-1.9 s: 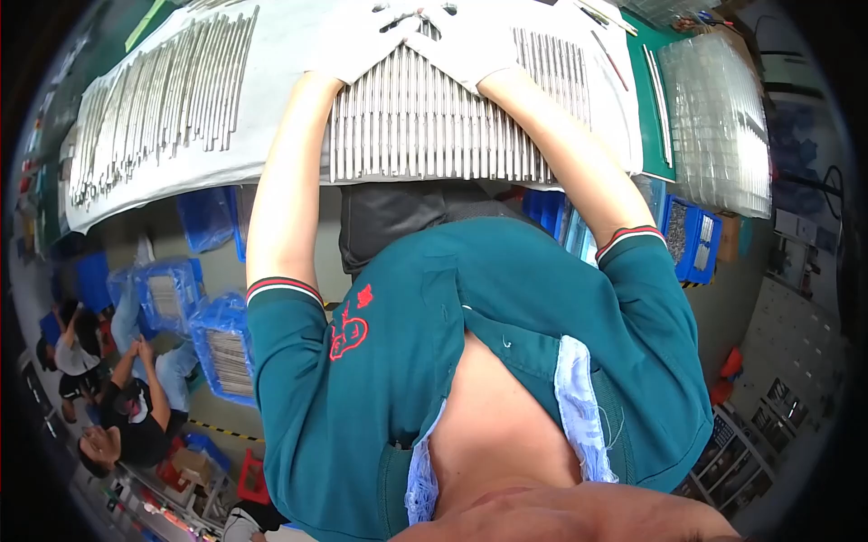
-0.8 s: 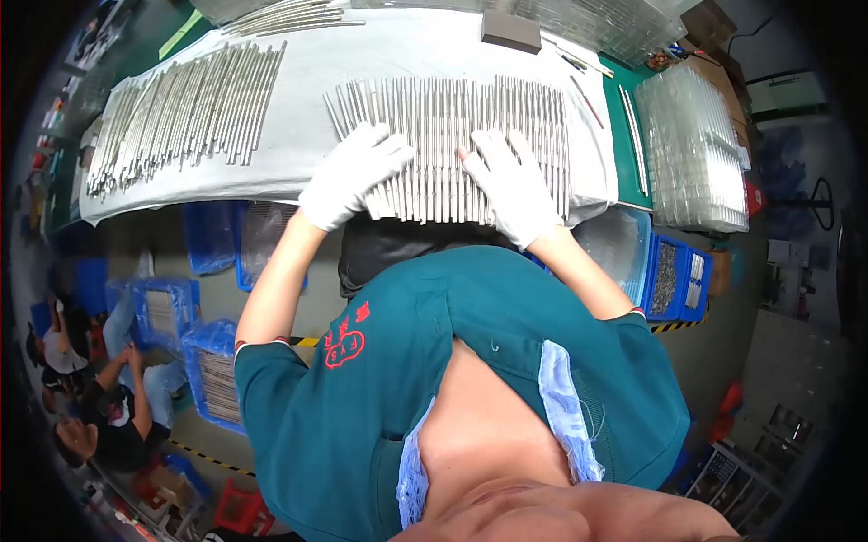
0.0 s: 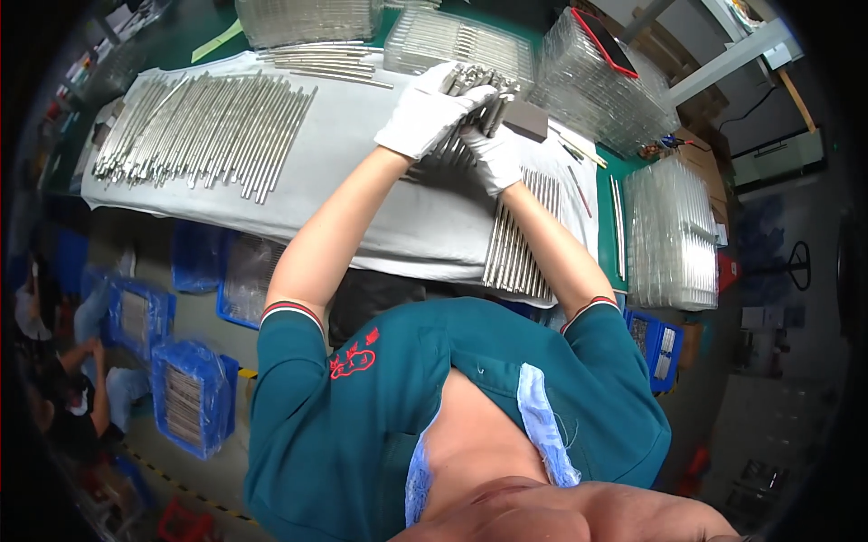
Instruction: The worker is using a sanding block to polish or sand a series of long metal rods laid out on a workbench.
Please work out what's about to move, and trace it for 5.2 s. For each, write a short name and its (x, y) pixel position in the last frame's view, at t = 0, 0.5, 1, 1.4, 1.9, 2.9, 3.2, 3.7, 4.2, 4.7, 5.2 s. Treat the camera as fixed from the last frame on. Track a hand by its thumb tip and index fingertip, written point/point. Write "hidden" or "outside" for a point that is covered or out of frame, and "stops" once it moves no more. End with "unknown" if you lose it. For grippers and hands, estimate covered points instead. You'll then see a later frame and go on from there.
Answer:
larger bunch of metal rods: (464, 119) (432, 95) (398, 178) (372, 182) stops
smaller bunch of metal rods: (522, 233) (522, 233) (522, 233) (522, 233) (525, 227) (520, 243) (521, 240) (570, 148) (535, 127) (481, 207) (472, 205)
left hand: (491, 99)/(473, 76) (456, 107)/(437, 78) (439, 161)/(394, 108) (416, 173)/(391, 127) (473, 200)/(470, 168) (469, 266)/(506, 235) (525, 281)/(551, 282) (580, 145)/(580, 126) (560, 139)/(549, 112) (514, 200)/(509, 149) (466, 173)/(448, 131)
right hand: (456, 121)/(458, 103) (391, 161)/(396, 133) (380, 206)/(372, 206) (405, 226)/(415, 212) (509, 182)/(517, 157) (558, 289)/(543, 236) (544, 273)/(541, 237) (570, 163)/(556, 136) (488, 175)/(496, 149) (474, 221)/(463, 228) (514, 217)/(515, 224)

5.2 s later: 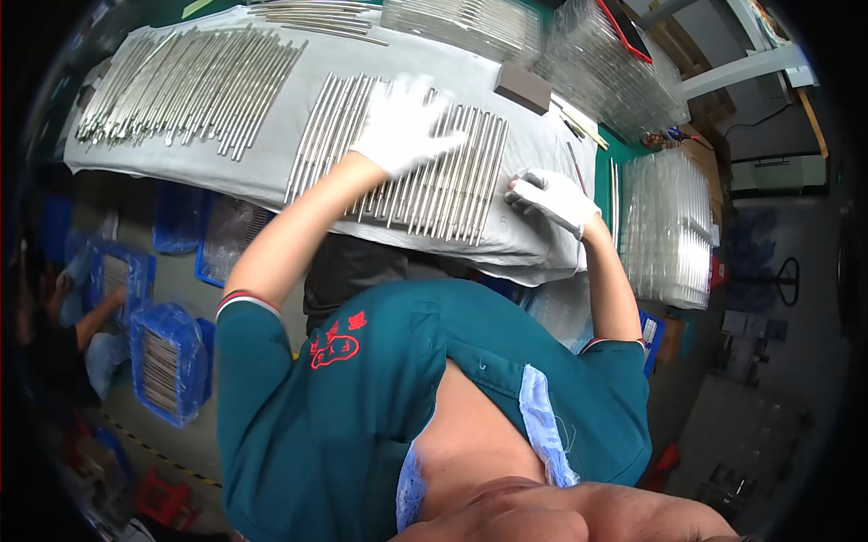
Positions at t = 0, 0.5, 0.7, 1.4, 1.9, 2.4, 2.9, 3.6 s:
larger bunch of metal rods: (359, 144) (367, 151) (361, 157) (370, 159) (410, 164) (404, 168) stops
smaller bunch of metal rods: (464, 173) (471, 178) (480, 181) (496, 187) (511, 189) (510, 192) (510, 192) (518, 195)
left hand: (460, 140)/(446, 95) (362, 137)/(331, 87) (323, 136)/(306, 98) (341, 122)/(316, 102) (376, 157)/(358, 129) (383, 248)/(374, 174) (423, 252)/(437, 195) (484, 276)/(510, 242)
right hand: (507, 190)/(508, 199) (411, 201)/(399, 149) (451, 212)/(440, 163) (460, 223)/(448, 171) (467, 209)/(457, 156) (380, 35)/(342, 64) (420, 47)/(386, 66) (489, 70)/(467, 83)

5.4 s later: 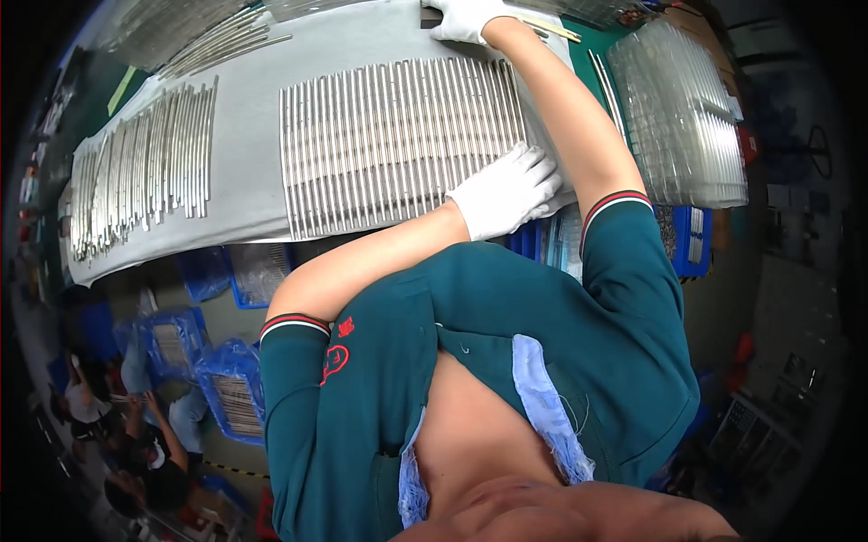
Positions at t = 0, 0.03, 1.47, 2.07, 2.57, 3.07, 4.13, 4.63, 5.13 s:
smaller bunch of metal rods: (486, 129) (486, 129) (483, 132) (469, 131) (458, 130) (466, 135) (481, 113) (482, 139) (480, 131)
dark gray sanding block: (434, 14) (437, 14) (403, 137) (421, 144) (379, 144) (371, 149) (522, 135) (527, 169) (481, 117)
left hand: (541, 208)/(558, 171) (542, 208)/(559, 172) (228, 139)/(263, 107) (240, 136)/(270, 103) unknown
right hand: (426, 33)/(425, 6) (429, 31)/(426, 6) (443, 160)/(413, 131) (455, 173)/(423, 141) (414, 169)/(383, 143) (412, 171)/(374, 147) (530, 164)/(530, 117) (513, 197)/(517, 153) (475, 155)/(476, 106)

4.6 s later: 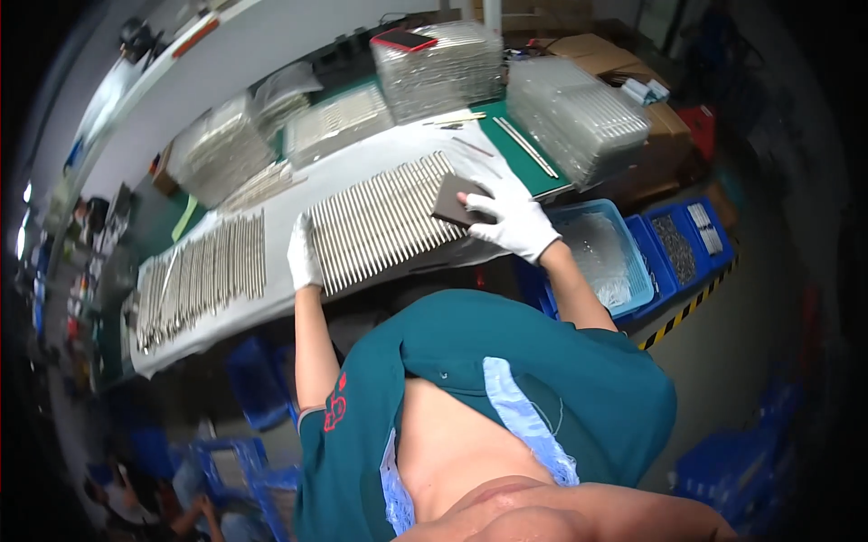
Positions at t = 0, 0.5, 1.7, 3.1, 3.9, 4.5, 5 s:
larger bunch of metal rods: (359, 233) (356, 238) (368, 248) (360, 251) (373, 247) stops
smaller bunch of metal rods: (434, 203) (440, 206) (452, 212) (450, 211) (455, 211) (445, 208) (443, 205)
dark gray sanding block: (461, 202) (428, 193) (428, 191) (417, 198) (483, 192) (413, 215) (401, 214)
left hand: (287, 230)/(290, 218) (289, 239)/(294, 232) (321, 241)/(323, 227) (286, 254)/(293, 244) (297, 245)/(299, 236) (304, 238)/(306, 231) (370, 239)/(357, 219)
right hand: (470, 232)/(457, 201) (439, 220)/(427, 188) (443, 218)/(431, 182) (428, 227)/(420, 189) (504, 211)/(482, 196) (445, 227)/(421, 215) (427, 227)/(404, 216)

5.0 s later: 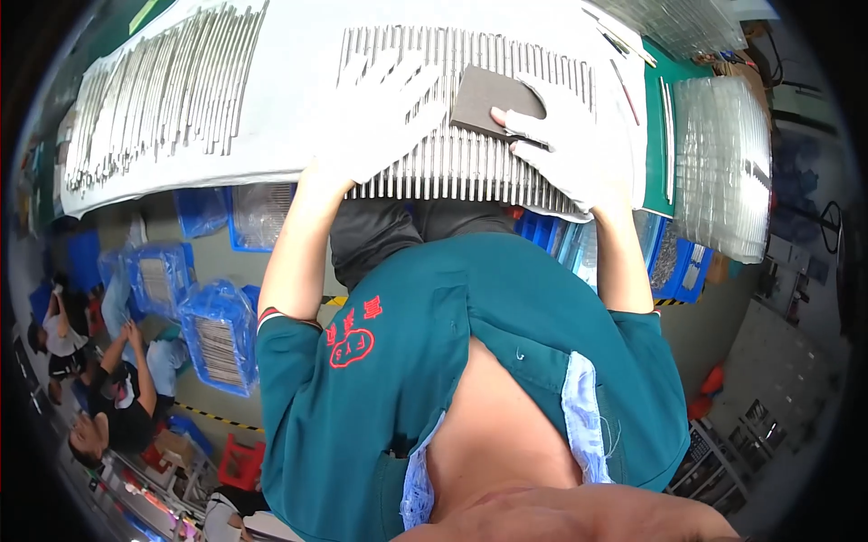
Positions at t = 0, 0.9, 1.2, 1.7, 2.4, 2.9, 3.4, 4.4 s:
larger bunch of metal rods: (418, 108) (399, 103) (388, 100) (396, 102) (396, 102) (396, 102) (396, 110) (400, 109)
smaller bunch of metal rods: (551, 127) (566, 114) (566, 114) (566, 114) (566, 114) (550, 122) (529, 124) (537, 131)
dark gray sanding block: (494, 104) (402, 105) (374, 96) (491, 90) (498, 103) (598, 126) (580, 129) (520, 90)
left hand: (432, 111)/(423, 67) (299, 63)/(309, 36) (323, 59)/(328, 34) (316, 58)/(321, 34) (309, 66)/(315, 36) (267, 65)/(281, 43) (269, 66)/(275, 53) (407, 125)/(388, 77)
right hand: (518, 145)/(499, 111) (440, 138)/(409, 113) (419, 129)/(384, 105) (508, 135)/(494, 92) (513, 147)/(505, 108) (603, 169)/(598, 133) (589, 169)/(577, 136) (539, 123)/(522, 89)

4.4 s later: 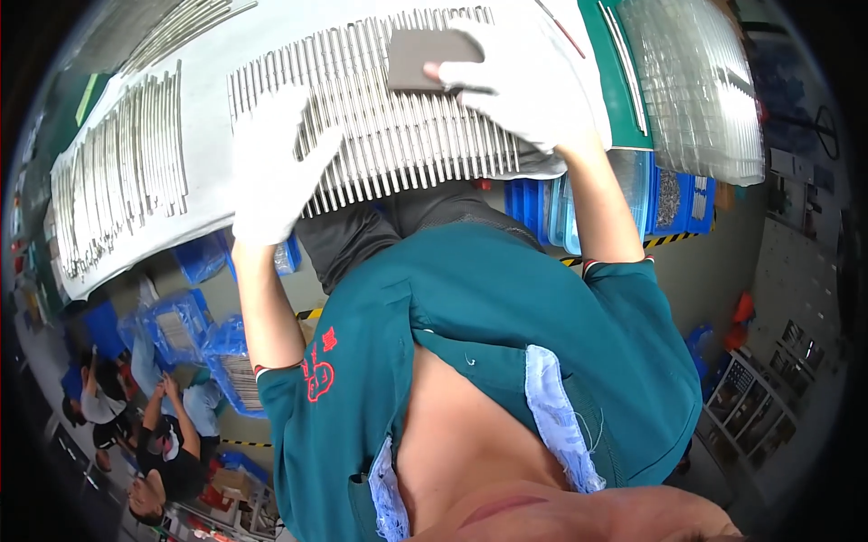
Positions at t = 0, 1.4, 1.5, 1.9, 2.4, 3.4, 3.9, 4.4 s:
larger bunch of metal rods: (325, 119) (317, 122) (318, 123) (320, 116) (347, 110) (345, 111) (350, 111) (345, 115)
smaller bunch of metal rods: (464, 98) (487, 92) (489, 92) (500, 88) (495, 90) (492, 85) (487, 86) (474, 90)
dark gray sanding block: (431, 61) (446, 80) (437, 78) (513, 79) (474, 98) (500, 85) (440, 105) (385, 101)
left hand: (332, 135)/(300, 95) (410, 146)/(370, 85) (412, 147)/(372, 83) (330, 140)/(287, 102) (338, 162)/(282, 116) (297, 131)/(243, 100) (201, 135)/(235, 87) (218, 135)/(248, 75)
right hand: (465, 89)/(433, 60) (490, 114)/(459, 92) (477, 109)/(450, 87) (537, 121)/(518, 85) (502, 135)/(474, 112) (527, 133)/(506, 96) (474, 140)/(441, 110) (416, 134)/(378, 113)

